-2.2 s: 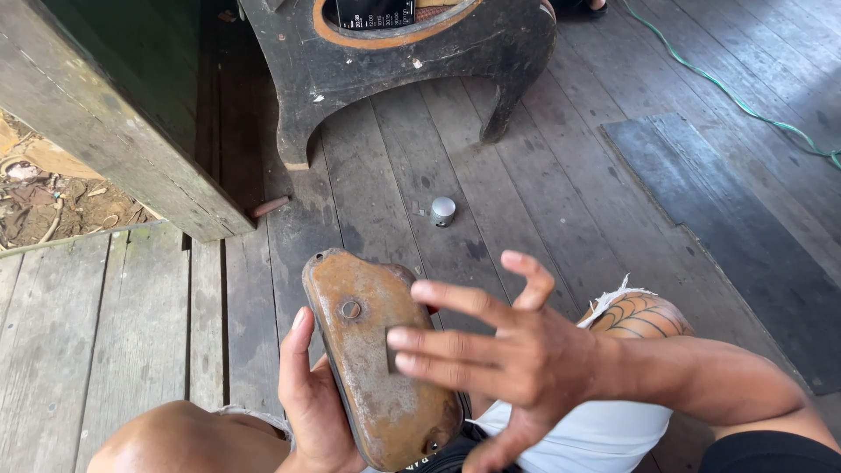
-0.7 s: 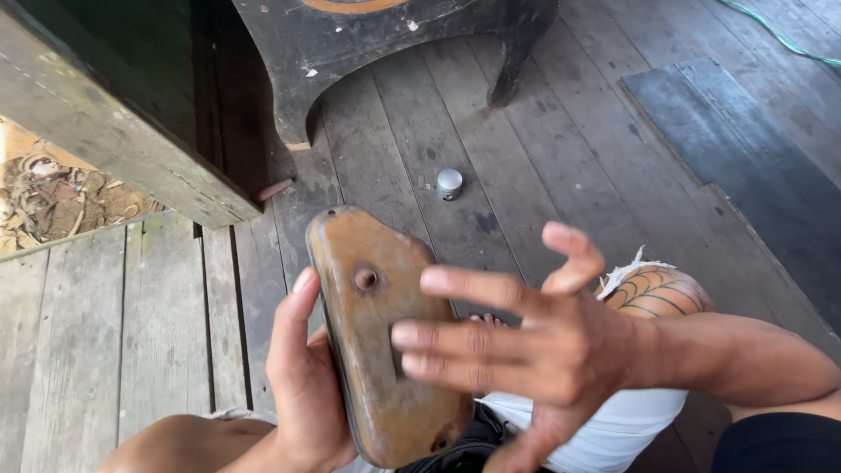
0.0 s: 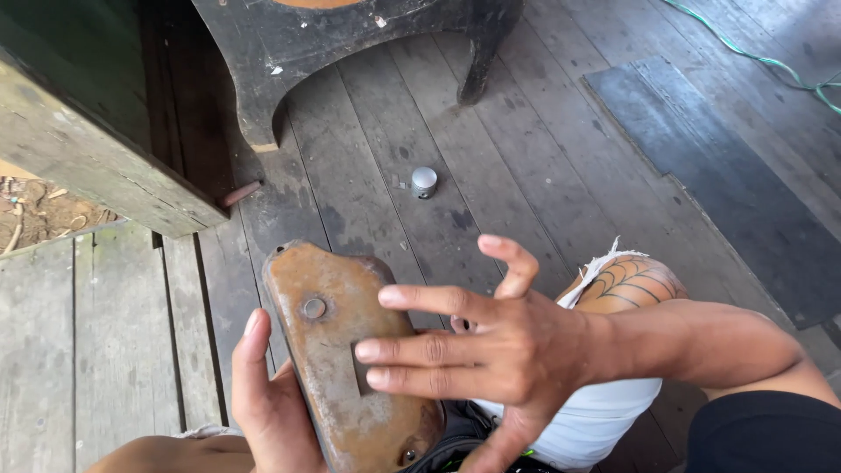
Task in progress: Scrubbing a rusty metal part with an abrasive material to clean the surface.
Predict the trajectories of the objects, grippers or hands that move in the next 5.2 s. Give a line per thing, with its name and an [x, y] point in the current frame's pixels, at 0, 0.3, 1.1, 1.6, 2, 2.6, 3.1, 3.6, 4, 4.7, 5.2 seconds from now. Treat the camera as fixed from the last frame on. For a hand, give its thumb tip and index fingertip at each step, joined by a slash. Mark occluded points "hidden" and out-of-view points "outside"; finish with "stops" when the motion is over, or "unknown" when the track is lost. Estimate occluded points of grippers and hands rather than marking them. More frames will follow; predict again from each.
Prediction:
rusty metal muffler: [352, 357] [350, 361] [355, 364] [363, 359] [368, 357] [367, 354] [338, 347] [342, 341] [334, 351] [347, 348] [360, 338]
small dark sandpaper piece: [364, 368] [367, 347] [369, 349] [372, 326] [366, 328] [373, 306] [386, 353] [382, 392] [368, 383] [372, 351] [375, 347]
left hand: [260, 276]/[392, 241] [261, 284]/[382, 246] [263, 335]/[364, 286] [268, 330]/[377, 295] [276, 326]/[379, 291] [277, 323]/[386, 292] [237, 319]/[359, 276] [245, 313]/[362, 272] [249, 311]/[361, 273] [254, 315]/[367, 274] [270, 310]/[371, 281]
right hand: outside/[377, 362] outside/[377, 369] [453, 469]/[376, 356] [439, 453]/[380, 328] [433, 457]/[375, 332] [438, 441]/[379, 312] outside/[392, 358] outside/[390, 401] outside/[376, 403] outside/[383, 354] outside/[385, 354]

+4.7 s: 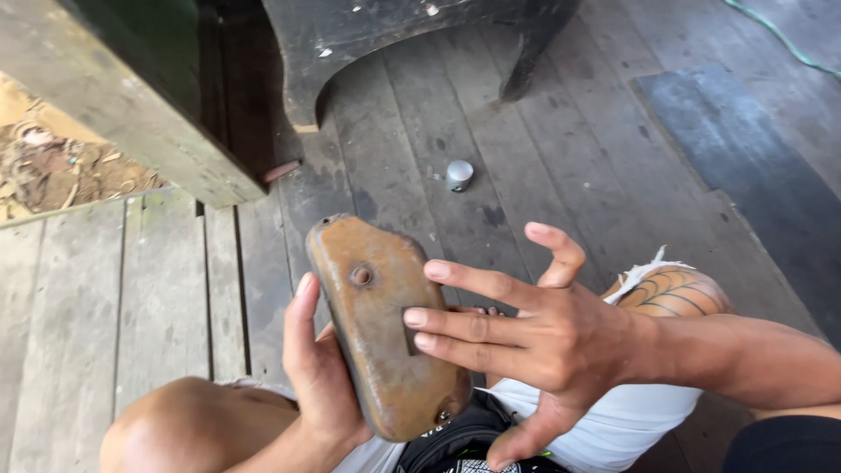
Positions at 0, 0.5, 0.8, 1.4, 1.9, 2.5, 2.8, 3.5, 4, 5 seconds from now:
small dark sandpaper piece: [414, 331] [415, 329] [402, 365] [405, 324] [403, 326] [405, 356] [403, 352] [409, 359] [410, 340] [415, 342]
left hand: [304, 286]/[411, 258] [317, 283]/[411, 268] [302, 284]/[403, 263] [309, 287]/[408, 266] [314, 291]/[411, 274] [321, 283]/[415, 267] [317, 286]/[417, 270] [317, 290]/[415, 270] stops
right hand: [485, 460]/[424, 336] [473, 462]/[424, 336] outside/[414, 362] [467, 451]/[414, 333] [466, 445]/[411, 333] [469, 468]/[412, 369] [463, 460]/[411, 358] outside/[409, 377] [470, 465]/[408, 348] [480, 466]/[418, 356]

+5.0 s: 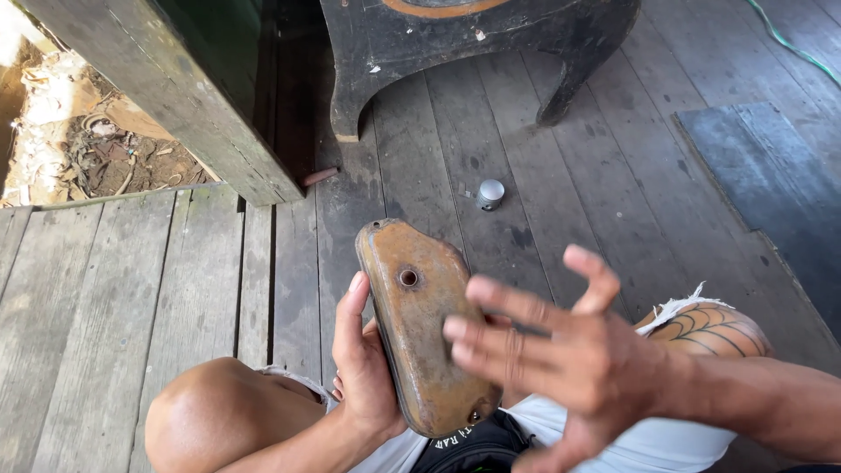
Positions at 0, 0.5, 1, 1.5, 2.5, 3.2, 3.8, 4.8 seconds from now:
small dark sandpaper piece: [455, 340] [456, 329] [457, 334] [460, 329] [454, 325] [447, 351] [444, 367] [443, 359]
right hand: [514, 469]/[457, 354] [513, 465]/[459, 338] [516, 470]/[461, 340] outside/[462, 338] [514, 464]/[459, 334] outside/[455, 363] outside/[454, 380] outside/[450, 374]

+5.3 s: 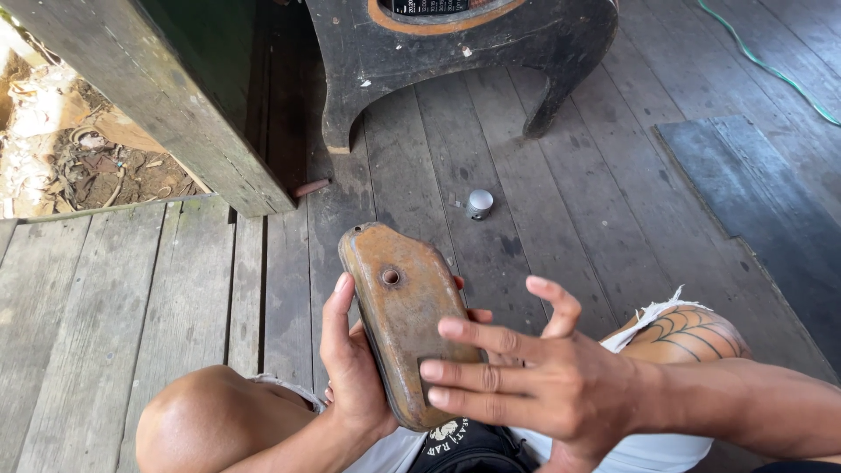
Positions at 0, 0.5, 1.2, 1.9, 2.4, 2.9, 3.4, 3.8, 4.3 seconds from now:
small dark sandpaper piece: [428, 382] [429, 377] [432, 363] [442, 332] [439, 338] [441, 326] [438, 337] [430, 379] [429, 379]
left hand: [340, 284]/[432, 262] [344, 282]/[436, 265] [344, 286]/[432, 269] [346, 287]/[430, 271] [349, 285]/[448, 273] [346, 287]/[435, 272] [348, 286]/[449, 275] [349, 286]/[440, 271] [346, 284]/[437, 268]
right hand: outside/[439, 395] [500, 471]/[437, 391] [496, 471]/[439, 379] [506, 466]/[437, 366] [506, 469]/[439, 350] [499, 457]/[444, 336] [501, 466]/[444, 347] [505, 468]/[439, 391] outside/[437, 391]

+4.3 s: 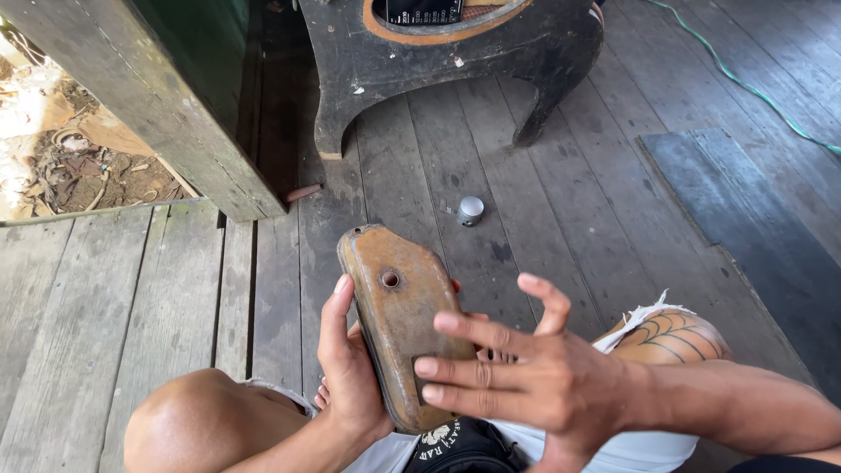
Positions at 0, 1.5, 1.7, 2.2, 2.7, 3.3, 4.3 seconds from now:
rusty metal muffler: [406, 328] [427, 328] [425, 328] [410, 341] [400, 342] [412, 337] [388, 341]
small dark sandpaper piece: [423, 380] [437, 333] [430, 358] [438, 330] [441, 340] [434, 364] [435, 355]
left hand: [341, 285]/[432, 270] [358, 288]/[438, 268] [360, 292]/[439, 274] [345, 297]/[425, 286] [332, 302]/[392, 291] [342, 295]/[412, 279] [317, 299]/[384, 283]
right hand: outside/[431, 392] [484, 470]/[435, 342] outside/[432, 366] outside/[440, 337] outside/[436, 353] outside/[430, 382] [517, 472]/[439, 371]

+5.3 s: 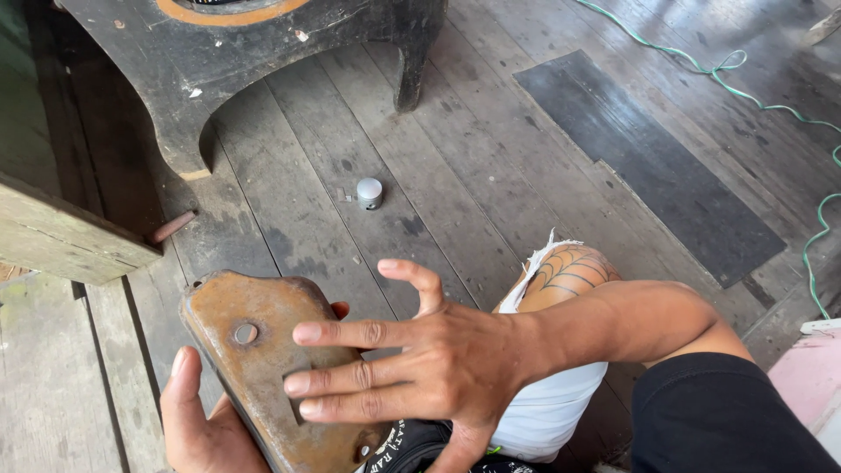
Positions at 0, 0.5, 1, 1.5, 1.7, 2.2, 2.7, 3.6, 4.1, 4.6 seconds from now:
rusty metal muffler: [285, 376] [279, 374] [299, 380] [299, 372] [293, 375] [302, 373] [301, 371] [296, 371] stops
small dark sandpaper piece: [297, 398] [296, 388] [301, 388] [298, 372] [302, 390] [302, 383] [307, 376] [305, 389] [305, 378] [306, 376]
left hand: [174, 363]/[281, 313] [166, 362]/[263, 326] [187, 368]/[298, 311] [195, 358]/[302, 306] [190, 354]/[307, 299] [198, 355]/[306, 302] [195, 359]/[308, 302] [187, 357]/[301, 296] [194, 353]/[314, 299] [188, 356]/[308, 300]
right hand: outside/[311, 412] [412, 465]/[307, 421] outside/[315, 397] outside/[310, 378] outside/[310, 398] outside/[305, 394] outside/[316, 383] outside/[311, 397] outside/[315, 385] outside/[313, 384]

